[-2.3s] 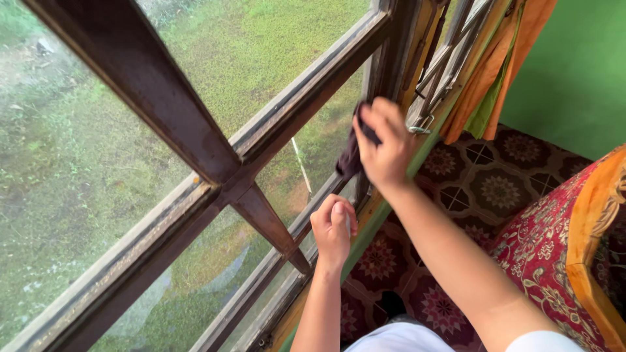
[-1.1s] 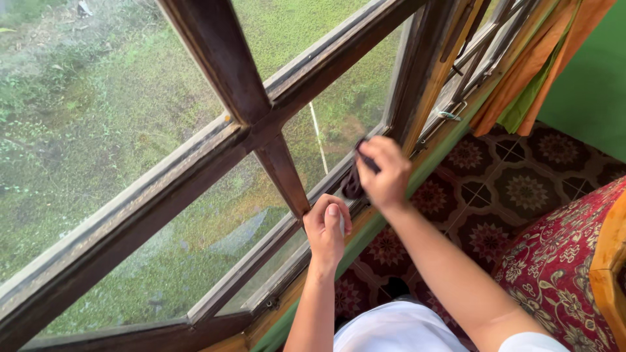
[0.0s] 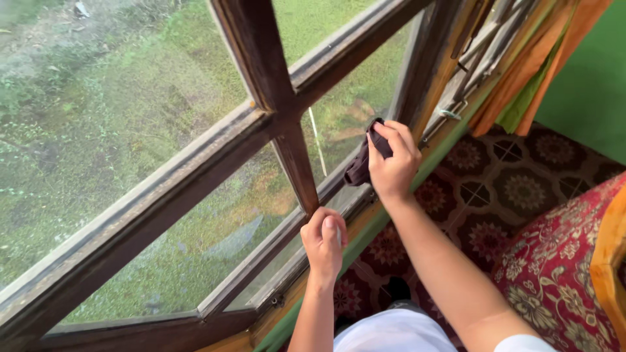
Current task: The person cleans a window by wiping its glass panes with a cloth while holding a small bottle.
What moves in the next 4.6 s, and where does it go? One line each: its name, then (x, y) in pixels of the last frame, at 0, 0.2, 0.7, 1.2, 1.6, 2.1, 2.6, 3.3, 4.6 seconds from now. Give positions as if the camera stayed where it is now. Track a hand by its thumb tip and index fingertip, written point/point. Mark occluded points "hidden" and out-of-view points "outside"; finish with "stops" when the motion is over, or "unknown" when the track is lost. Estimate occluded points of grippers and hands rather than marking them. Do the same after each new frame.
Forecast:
dark purple cloth: (368, 154) (348, 183) (345, 185) (344, 194) (351, 184) (348, 180) (373, 97) (393, 90) (356, 146)
left hand: (330, 216)/(343, 223) (323, 216)/(338, 223) (319, 219)/(333, 224) (321, 216)/(336, 221) (323, 214)/(338, 218) (320, 219)/(336, 219) (329, 227)/(340, 222) (352, 172)/(359, 185) (329, 182)/(340, 187)
right hand: (368, 134)/(377, 127) (347, 174)/(346, 163) (344, 174)/(342, 166) (343, 191)/(336, 179) (355, 173)/(346, 168) (333, 182)/(329, 175) (366, 83)/(367, 78) (383, 60)/(394, 54) (333, 145)/(328, 135)

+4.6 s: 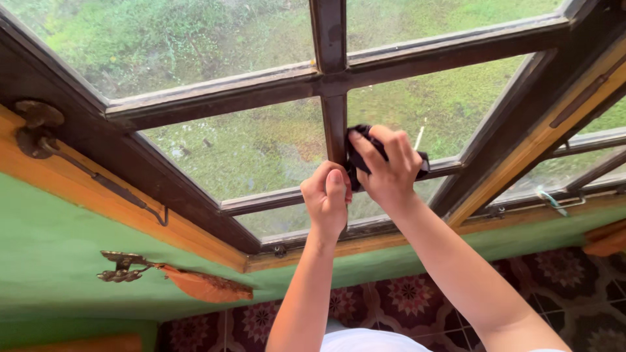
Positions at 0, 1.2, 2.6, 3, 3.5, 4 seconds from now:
dark purple cloth: (372, 154) (388, 126) (380, 160) (373, 140) (401, 211) (388, 209)
left hand: (336, 171)/(346, 184) (336, 166)/(346, 178) (326, 198)/(335, 208) (307, 218)/(318, 227) (314, 223)/(326, 232) (316, 218)/(327, 230)
right hand: (356, 144)/(352, 130) (378, 133)/(385, 108) (337, 157)/(345, 133) (335, 142)/(339, 119) (372, 190)/(368, 183) (349, 202)/(348, 188)

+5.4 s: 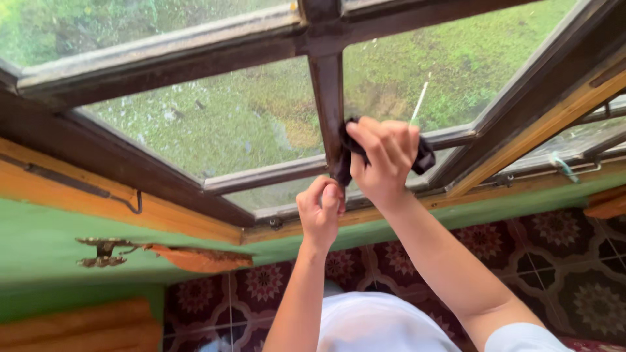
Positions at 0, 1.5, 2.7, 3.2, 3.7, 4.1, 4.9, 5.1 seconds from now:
dark purple cloth: (378, 150) (493, 116) (361, 224) (334, 224) (314, 237) (315, 235) (284, 194) (253, 203)
small white spray bottle: hidden hidden (319, 223) (277, 228) (242, 235) (282, 218) (240, 229) (235, 231)
left hand: (334, 184)/(340, 194) (416, 160)/(416, 174) (303, 202)/(319, 212) (254, 203)/(285, 222) (221, 223)/(251, 250) (275, 201)/(286, 215) (231, 220)/(251, 228) (225, 224)/(246, 231)
right hand: (355, 137)/(353, 126) (499, 91)/(526, 78) (371, 211)/(376, 201) (345, 210)/(351, 200) (326, 228)/(336, 218) (325, 225)/(335, 216) (275, 186)/(269, 176) (255, 192)/(252, 186)

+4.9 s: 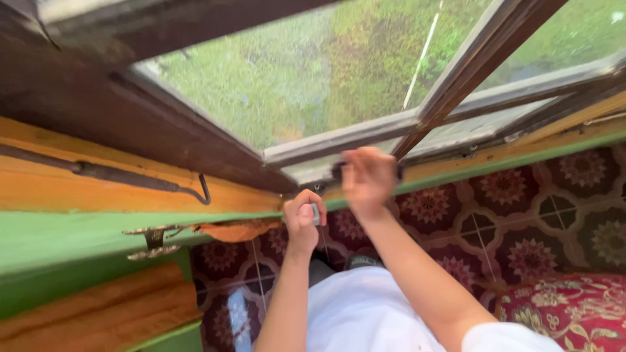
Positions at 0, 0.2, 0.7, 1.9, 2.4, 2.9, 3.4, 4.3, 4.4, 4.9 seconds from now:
dark purple cloth: (364, 170) (326, 182) (328, 184) (367, 181) (362, 194) (362, 180) (406, 166) (409, 183) (420, 181) (410, 183)
small white spray bottle: (314, 213) (309, 216) (296, 241) (276, 254) (280, 246) (289, 244) (301, 239) (380, 194) stops
left hand: (307, 204)/(321, 210) (302, 209)/(315, 214) (282, 247)/(312, 236) (264, 259)/(291, 248) (267, 249)/(294, 241) (277, 245)/(302, 239) (292, 240)/(314, 235) (374, 170)/(380, 191) (381, 167)/(387, 187) (378, 172)/(386, 191)
right hand: (350, 161)/(348, 150) (327, 170)/(326, 163) (322, 180)/(321, 175) (380, 165)/(399, 158) (336, 179)/(341, 162) (357, 177)/(385, 157) (403, 169)/(432, 147) (408, 191)/(419, 169) (422, 188)/(434, 167) (409, 182)/(421, 162)

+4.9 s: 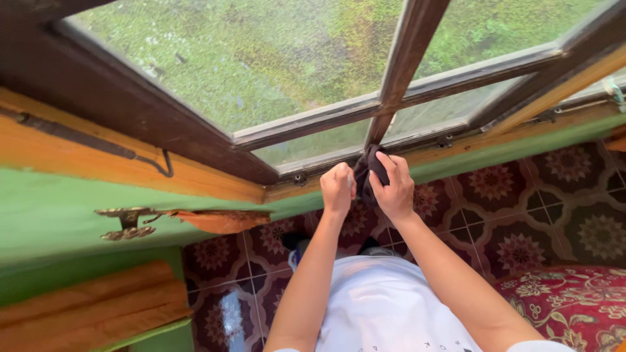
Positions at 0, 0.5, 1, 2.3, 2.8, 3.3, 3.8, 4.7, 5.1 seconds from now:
dark purple cloth: (371, 172) (345, 174) (347, 169) (357, 165) (360, 162) (354, 169) (341, 170) (367, 179) (363, 199)
small white spray bottle: (349, 184) (320, 190) (312, 190) (297, 202) (295, 205) (288, 211) (280, 212) (304, 208) (307, 198)
left hand: (343, 163)/(351, 181) (314, 172)/(324, 188) (306, 172)/(317, 189) (289, 183)/(301, 198) (288, 186)/(299, 201) (278, 193)/(291, 207) (271, 195)/(284, 208) (290, 185)/(305, 199) (292, 180)/(306, 194)
right hand: (371, 171)/(380, 152) (349, 164)/(357, 150) (361, 153)/(370, 144) (340, 160)/(353, 143) (344, 158)/(354, 139) (321, 164)/(319, 150) (310, 187)/(297, 173) (338, 192)/(323, 184) (379, 187)/(377, 164)

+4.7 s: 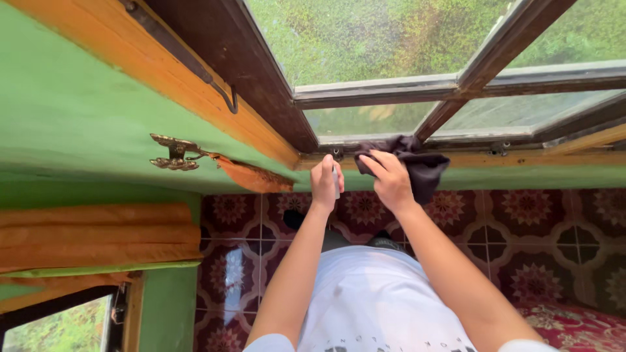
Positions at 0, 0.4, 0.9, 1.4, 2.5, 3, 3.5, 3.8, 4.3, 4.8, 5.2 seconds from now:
dark purple cloth: (408, 165) (400, 185) (357, 177) (341, 170) (397, 181) (427, 210) (439, 230) (466, 208) (441, 205) (415, 221) (407, 214)
small white spray bottle: (335, 182) (338, 174) (323, 177) (295, 190) (352, 203) (379, 213) (421, 226) (393, 240) (395, 246) (392, 231) (372, 221)
left hand: (327, 156)/(338, 174) (328, 152)/(338, 170) (311, 156)/(324, 171) (283, 171)/(298, 183) (367, 211)/(366, 200) (393, 202)/(393, 196) (453, 227)/(448, 211) (423, 237)/(408, 203) (388, 224)/(405, 217) (413, 217)/(408, 207) (390, 216)/(381, 203)
right hand: (374, 173)/(362, 161) (418, 175)/(423, 151) (370, 164)/(371, 145) (321, 162)/(322, 142) (419, 169)/(418, 159) (461, 211)/(463, 192) (423, 245)/(423, 222) (471, 202)/(466, 189) (464, 195)/(471, 179) (423, 239)/(416, 205) (407, 224)/(407, 193)

